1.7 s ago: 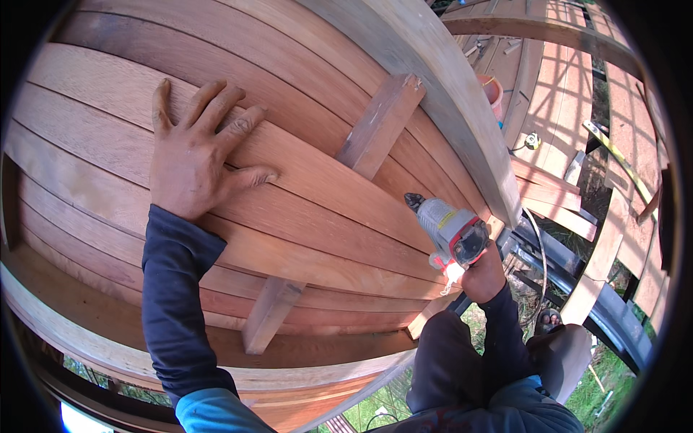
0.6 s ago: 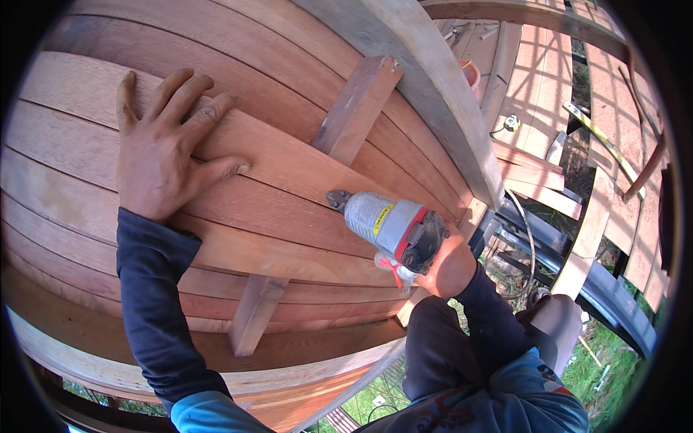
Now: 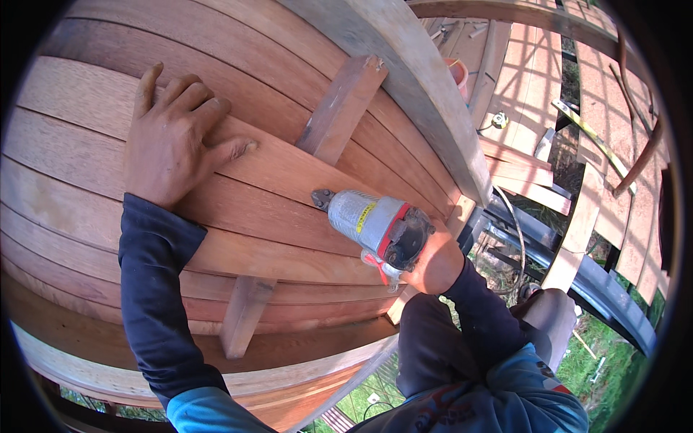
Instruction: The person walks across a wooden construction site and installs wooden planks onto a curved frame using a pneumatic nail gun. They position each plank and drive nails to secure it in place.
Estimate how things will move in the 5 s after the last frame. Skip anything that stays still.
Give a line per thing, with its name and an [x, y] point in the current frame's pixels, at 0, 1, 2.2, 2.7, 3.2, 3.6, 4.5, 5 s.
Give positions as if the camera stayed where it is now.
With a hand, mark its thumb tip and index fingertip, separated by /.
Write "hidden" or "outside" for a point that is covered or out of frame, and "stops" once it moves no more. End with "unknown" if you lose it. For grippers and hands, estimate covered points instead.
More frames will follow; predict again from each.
pneumatic nail gun: [375, 227] [393, 201] [490, 248] [488, 252] [492, 251] [489, 248] [508, 205] [505, 183]
left hand: [243, 142]/[222, 102] [245, 143]/[221, 105] [424, 233]/[420, 227] [430, 248]/[431, 235] [434, 248]/[435, 237] [435, 240]/[433, 237] [446, 232]/[444, 234] [449, 231]/[447, 232]
right hand: [385, 263]/[382, 235] [392, 241]/[395, 215] [484, 252]/[484, 254] [481, 254]/[481, 256] [485, 254]/[484, 254] [483, 249]/[484, 251] [501, 214]/[504, 208] [498, 174]/[495, 163]

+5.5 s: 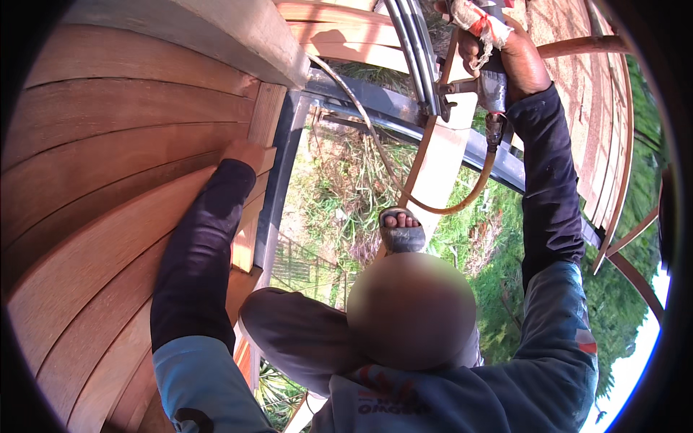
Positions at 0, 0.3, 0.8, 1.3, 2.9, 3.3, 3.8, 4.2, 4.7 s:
pneumatic nail gun: [466, 49] [447, 26] [460, 18] [399, 13] hidden [353, 101] [298, 136] [318, 145] [320, 163]
left hand: [259, 151]/[254, 154] [255, 155]/[250, 160] [244, 165]/[241, 165] [214, 252]/[218, 257] [194, 188]/[215, 181] [192, 182]/[212, 177] [223, 172]/[235, 169] [211, 161]/[235, 171] [222, 153]/[233, 176]
right hand: [484, 20]/[461, 23] outside outside outside unknown

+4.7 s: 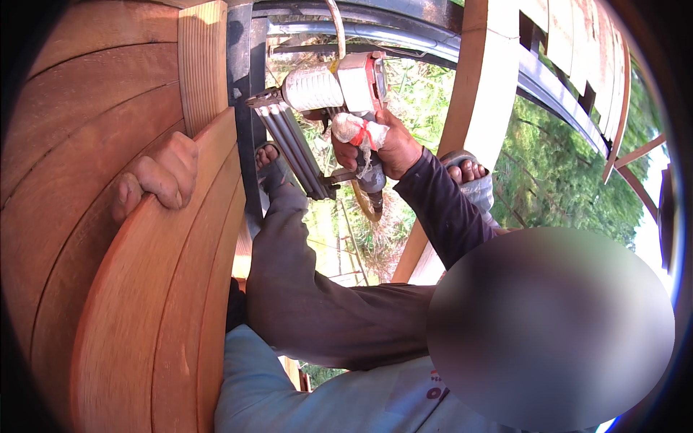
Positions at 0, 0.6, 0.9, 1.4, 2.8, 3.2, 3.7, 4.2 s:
pneumatic nail gun: [330, 108] [311, 133] [307, 143] [305, 142] [299, 146] stops
left hand: [119, 183]/[169, 212] [116, 189]/[156, 197] [115, 185]/[148, 194] [116, 188]/[148, 198] [106, 210]/[150, 192] [115, 195]/[144, 196] [116, 203]/[157, 201] [122, 189]/[160, 194]
right hand: [348, 120]/[334, 127] [328, 131]/[315, 134] [322, 140]/[304, 143] [316, 144]/[303, 145] [305, 139]/[282, 153] [304, 140]/[284, 154] [306, 137]/[286, 158] [310, 136]/[292, 156]

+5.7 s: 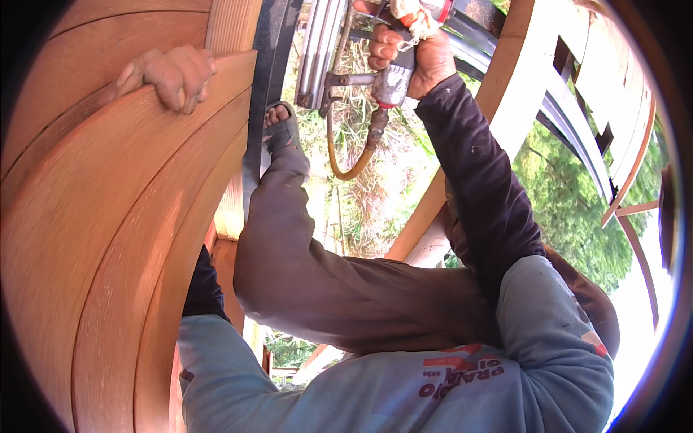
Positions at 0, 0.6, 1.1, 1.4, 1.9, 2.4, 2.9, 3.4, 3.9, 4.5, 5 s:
pneumatic nail gun: [368, 38] outside hidden hidden [568, 11] [558, 5] [559, 11] [546, 4] stops
left hand: [126, 89]/[158, 114] [146, 51]/[179, 97] [127, 106]/[177, 102] [104, 206]/[129, 180] [114, 315]/[116, 289] [129, 338]/[129, 313] [127, 327]/[130, 304] outside unknown
right hand: [409, 10]/[377, 14] outside unknown

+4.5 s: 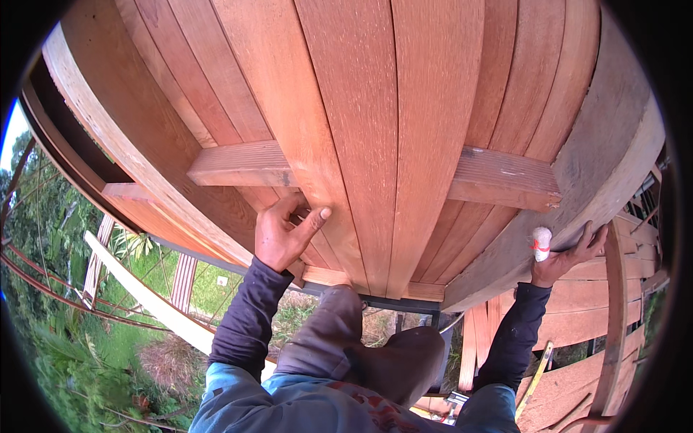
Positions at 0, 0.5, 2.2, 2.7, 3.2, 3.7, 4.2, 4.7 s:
long reddish wooden plank: [495, 314] [495, 314] [495, 314] [495, 314] [495, 314] [505, 269] [507, 269] [524, 291]
left hand: [321, 210]/[309, 207] [335, 153]/[329, 122] unknown
right hand: [542, 227]/[593, 221] [537, 225]/[591, 219] [529, 341]/[520, 332] [481, 319]/[482, 319] [473, 317]/[476, 318] [486, 318]/[486, 317] [488, 321]/[487, 324] [513, 323]/[509, 327]

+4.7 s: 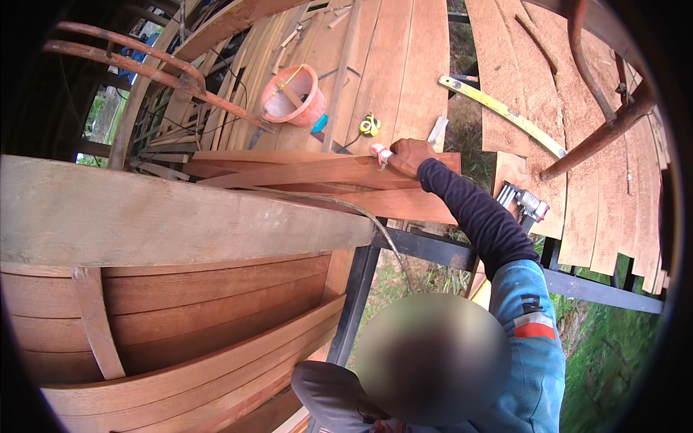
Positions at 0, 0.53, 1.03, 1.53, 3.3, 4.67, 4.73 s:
long reddish wooden plank: [309, 172] [345, 209] [468, 215] [588, 223] [44, 334] hidden hidden
right hand: [389, 156]/[398, 158] [486, 198]/[492, 192] [643, 208]/[649, 201] unknown

